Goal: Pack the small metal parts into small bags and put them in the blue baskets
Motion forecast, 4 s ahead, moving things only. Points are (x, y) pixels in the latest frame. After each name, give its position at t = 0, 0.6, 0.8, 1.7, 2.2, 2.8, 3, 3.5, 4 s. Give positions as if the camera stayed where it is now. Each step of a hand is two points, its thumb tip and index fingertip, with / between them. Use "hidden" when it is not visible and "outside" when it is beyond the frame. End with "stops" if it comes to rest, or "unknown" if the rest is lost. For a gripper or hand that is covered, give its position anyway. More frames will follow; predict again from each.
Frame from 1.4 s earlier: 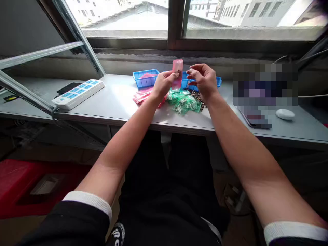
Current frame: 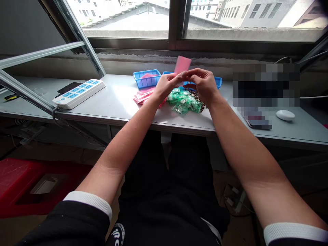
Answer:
small pink plastic bag: (181, 67) (181, 70) (183, 70) (183, 74) (183, 70) (182, 71) (183, 72) (184, 73) (185, 66)
left hand: (188, 69)/(185, 82) (181, 70)/(181, 71) (181, 73)/(180, 71) (175, 80)/(181, 73) (189, 75)/(186, 78) (179, 74)/(183, 74) (178, 75)/(178, 69) (173, 79)/(181, 74) (184, 72)/(183, 76)

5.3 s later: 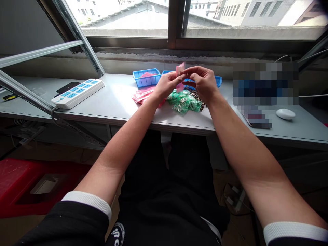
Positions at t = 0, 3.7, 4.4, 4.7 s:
left hand: (187, 74)/(183, 78) (198, 85)/(202, 86) (186, 77)/(187, 75) (185, 82)/(190, 70)
right hand: (183, 73)/(186, 74) (201, 58)/(202, 65) (183, 77)/(187, 77) (183, 76)/(188, 75)

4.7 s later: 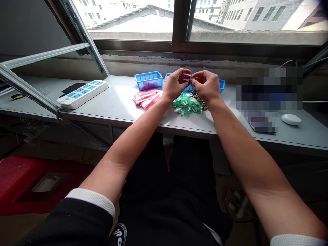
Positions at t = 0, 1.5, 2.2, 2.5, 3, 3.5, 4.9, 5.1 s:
left hand: (188, 85)/(193, 73) (190, 83)/(192, 74) (190, 82)/(191, 81) (189, 84)/(192, 78) (196, 78)/(190, 84) (189, 84)/(191, 82) (188, 87)/(191, 80) (190, 83)/(189, 69)

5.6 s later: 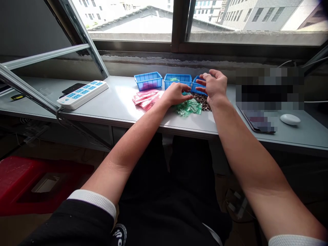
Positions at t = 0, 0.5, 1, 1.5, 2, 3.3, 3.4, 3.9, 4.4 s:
small green plastic bag: hidden hidden (186, 88) (190, 80) stops
left hand: (190, 98)/(192, 92) (187, 97)/(191, 95) (187, 82)/(191, 78) (194, 78)/(187, 71) (187, 82)/(186, 73) (186, 81)/(186, 72) (186, 81)/(186, 71) (181, 81)/(187, 78) (186, 82)/(188, 76)
right hand: (204, 75)/(206, 70) (198, 75)/(200, 74) (190, 76)/(194, 77) (190, 80)/(193, 77) (189, 80)/(194, 78) (189, 80)/(197, 75) (189, 80)/(197, 73) (194, 78)/(193, 77) (191, 82)/(194, 77)

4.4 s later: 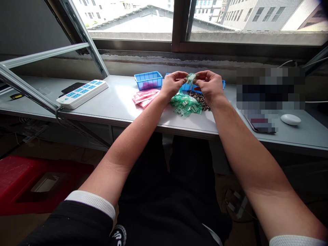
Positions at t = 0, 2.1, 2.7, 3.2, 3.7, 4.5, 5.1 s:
small green plastic bag: (191, 79) (188, 76) (189, 76) (188, 72) hidden hidden hidden
left hand: (186, 81)/(189, 75) (191, 79)/(190, 82) (184, 81)/(187, 78) (181, 80)/(189, 75) unknown
right hand: (192, 82)/(194, 77) (190, 77)/(191, 77) (193, 82)/(191, 79) (192, 79)/(190, 76) (189, 83)/(187, 82) (194, 96)/(188, 95) (189, 87)/(188, 84)

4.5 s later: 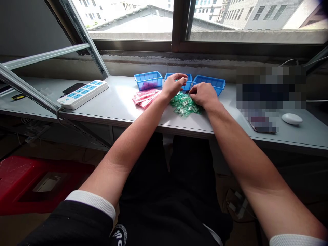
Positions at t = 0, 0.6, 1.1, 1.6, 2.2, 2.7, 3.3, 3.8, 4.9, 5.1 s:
left hand: (185, 80)/(189, 79) (188, 81)/(190, 78) (196, 77)/(192, 85) (191, 81)/(189, 81) (187, 88)/(189, 79) (186, 86)/(187, 75) (187, 88)/(190, 84) (186, 89)/(188, 75) (185, 91)/(190, 87) (188, 91)/(192, 85)
right hand: (194, 96)/(189, 95) (189, 87)/(188, 84) (189, 81)/(189, 77) (187, 82)/(185, 78) (185, 85)/(189, 83) (187, 87)/(187, 83) (189, 85)/(191, 84) (185, 88)/(187, 84) (188, 89)/(190, 86) (187, 89)/(190, 86)

